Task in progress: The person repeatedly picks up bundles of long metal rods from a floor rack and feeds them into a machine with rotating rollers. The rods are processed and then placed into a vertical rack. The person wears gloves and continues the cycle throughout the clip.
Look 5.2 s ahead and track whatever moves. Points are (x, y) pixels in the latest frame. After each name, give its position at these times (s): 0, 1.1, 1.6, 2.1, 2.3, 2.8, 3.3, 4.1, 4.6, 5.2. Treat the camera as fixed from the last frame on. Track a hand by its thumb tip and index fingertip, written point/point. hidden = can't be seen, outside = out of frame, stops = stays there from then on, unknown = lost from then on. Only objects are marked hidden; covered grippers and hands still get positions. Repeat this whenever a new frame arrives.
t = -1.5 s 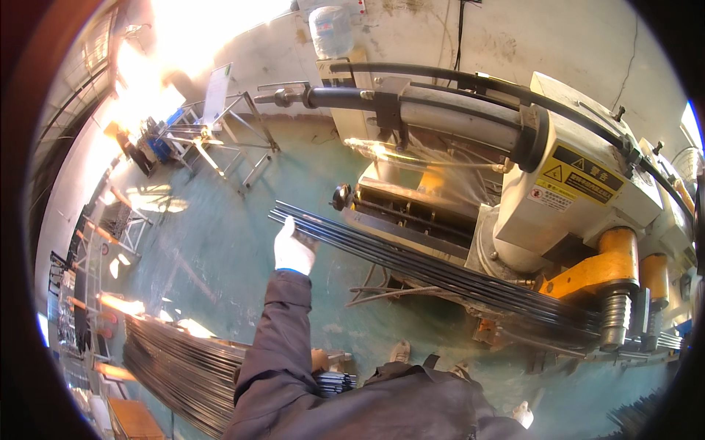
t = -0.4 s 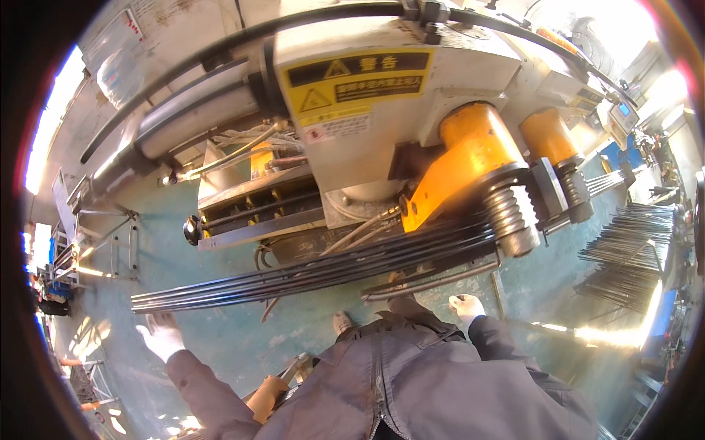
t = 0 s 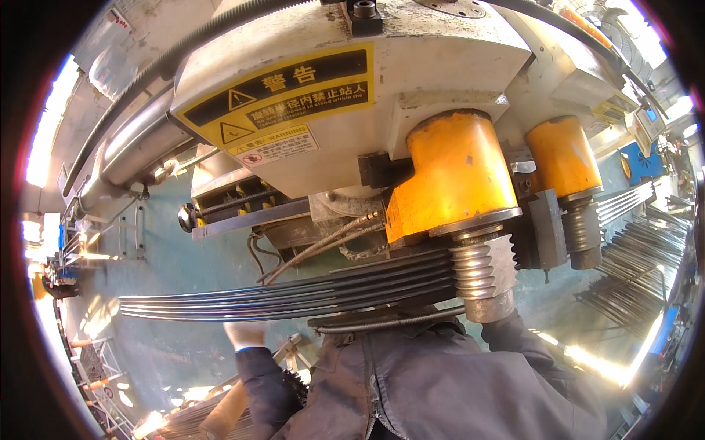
bundle of dark metal rods: (408, 277) (408, 277) (515, 269) (478, 229) (520, 269) (502, 256) (506, 257) (528, 279) (528, 288) (537, 287)
left hand: (238, 303)/(244, 296) (195, 282)/(204, 265) (105, 322)/(109, 298) unknown
right hand: (469, 288)/(473, 292) (529, 259)/(522, 247) (540, 225)/(522, 215) (534, 211)/(528, 202) (532, 210)/(527, 197) (520, 209)/(518, 195) (519, 212)/(519, 197) (525, 206)/(525, 193) (519, 212)/(515, 204) (519, 215)/(521, 206)

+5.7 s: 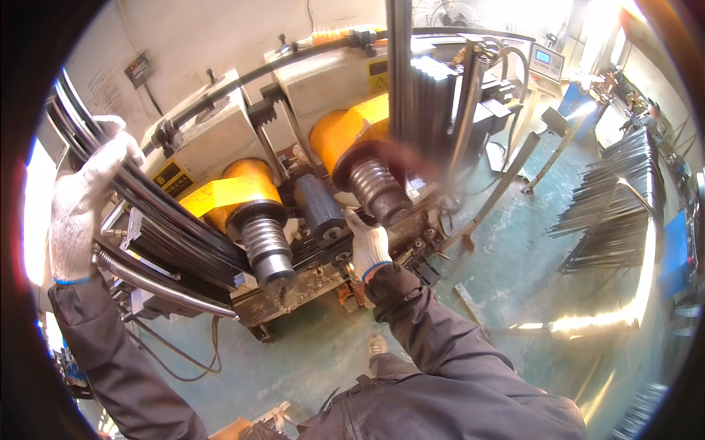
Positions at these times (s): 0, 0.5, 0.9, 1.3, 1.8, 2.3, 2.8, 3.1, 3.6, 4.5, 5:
bundle of dark metal rods: (317, 255) (455, 356) (595, 391) (643, 290) (651, 270) (645, 266) (650, 236) (650, 222) (651, 217) hidden hidden
bundle of bent dark metal rods: (632, 190) (632, 190) (632, 190) (632, 190) (632, 190) (636, 198) (654, 210) hidden hidden hidden hidden
right hand: (348, 209)/(348, 208) (486, 326)/(480, 324) (639, 336)/(638, 336) (647, 294)/(651, 287) (653, 271)/(653, 261) (651, 267)/(651, 262) (655, 250)/(659, 254) (648, 225)/(654, 233) (646, 215)/(651, 219) (543, 269)/(546, 258) outside

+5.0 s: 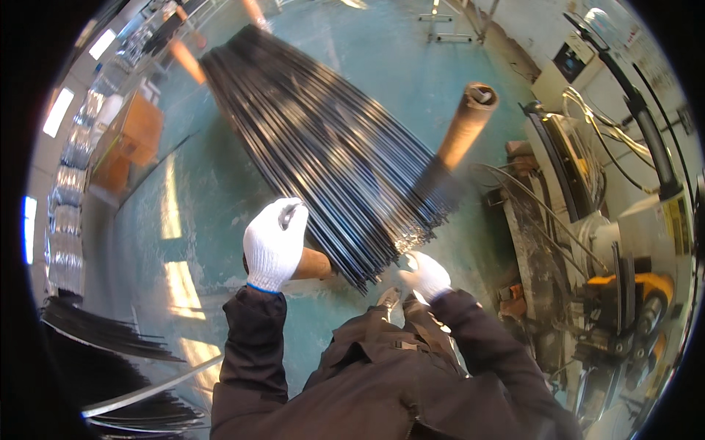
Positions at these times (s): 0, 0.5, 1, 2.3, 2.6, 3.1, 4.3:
bundle of dark metal rods: hidden hidden (313, 169) (376, 207) (498, 256) (594, 320) (612, 293)
left hand: (299, 213)/(294, 206) (295, 210)/(290, 204) (293, 209)/(289, 205) (411, 219)/(410, 228) (546, 161)/(551, 169) (623, 170)/(621, 176) (614, 170)/(613, 181)
right hand: (402, 274)/(414, 255) (354, 254)/(364, 245) (365, 241)/(378, 235) (507, 382)/(514, 386) (547, 410)/(547, 409) (588, 406)/(588, 400) (611, 357)/(610, 350)

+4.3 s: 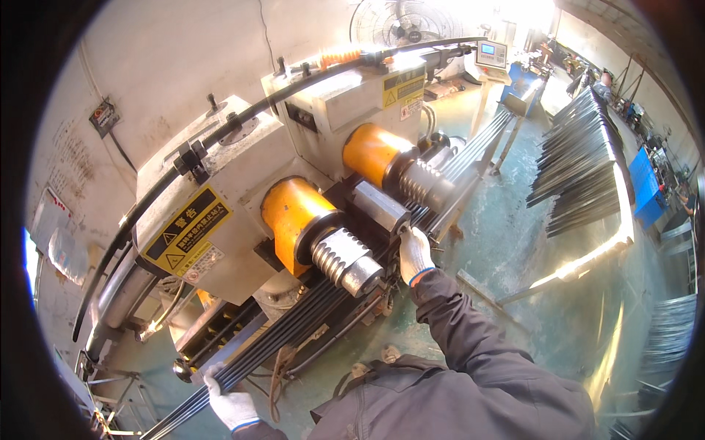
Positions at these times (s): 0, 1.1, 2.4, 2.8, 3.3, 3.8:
bundle of dark metal rods: (331, 295) (297, 323) (315, 303) stops
left hand: (204, 376)/(215, 368) (216, 385)/(220, 373) outside/(163, 436) (219, 423)/(224, 412) (233, 393)/(247, 391) (209, 400)/(213, 379)
right hand: (402, 225)/(393, 229) (435, 285)/(433, 292) (412, 323)/(416, 328) (432, 294)/(433, 296) (415, 309)/(419, 312) (412, 225)/(400, 225)

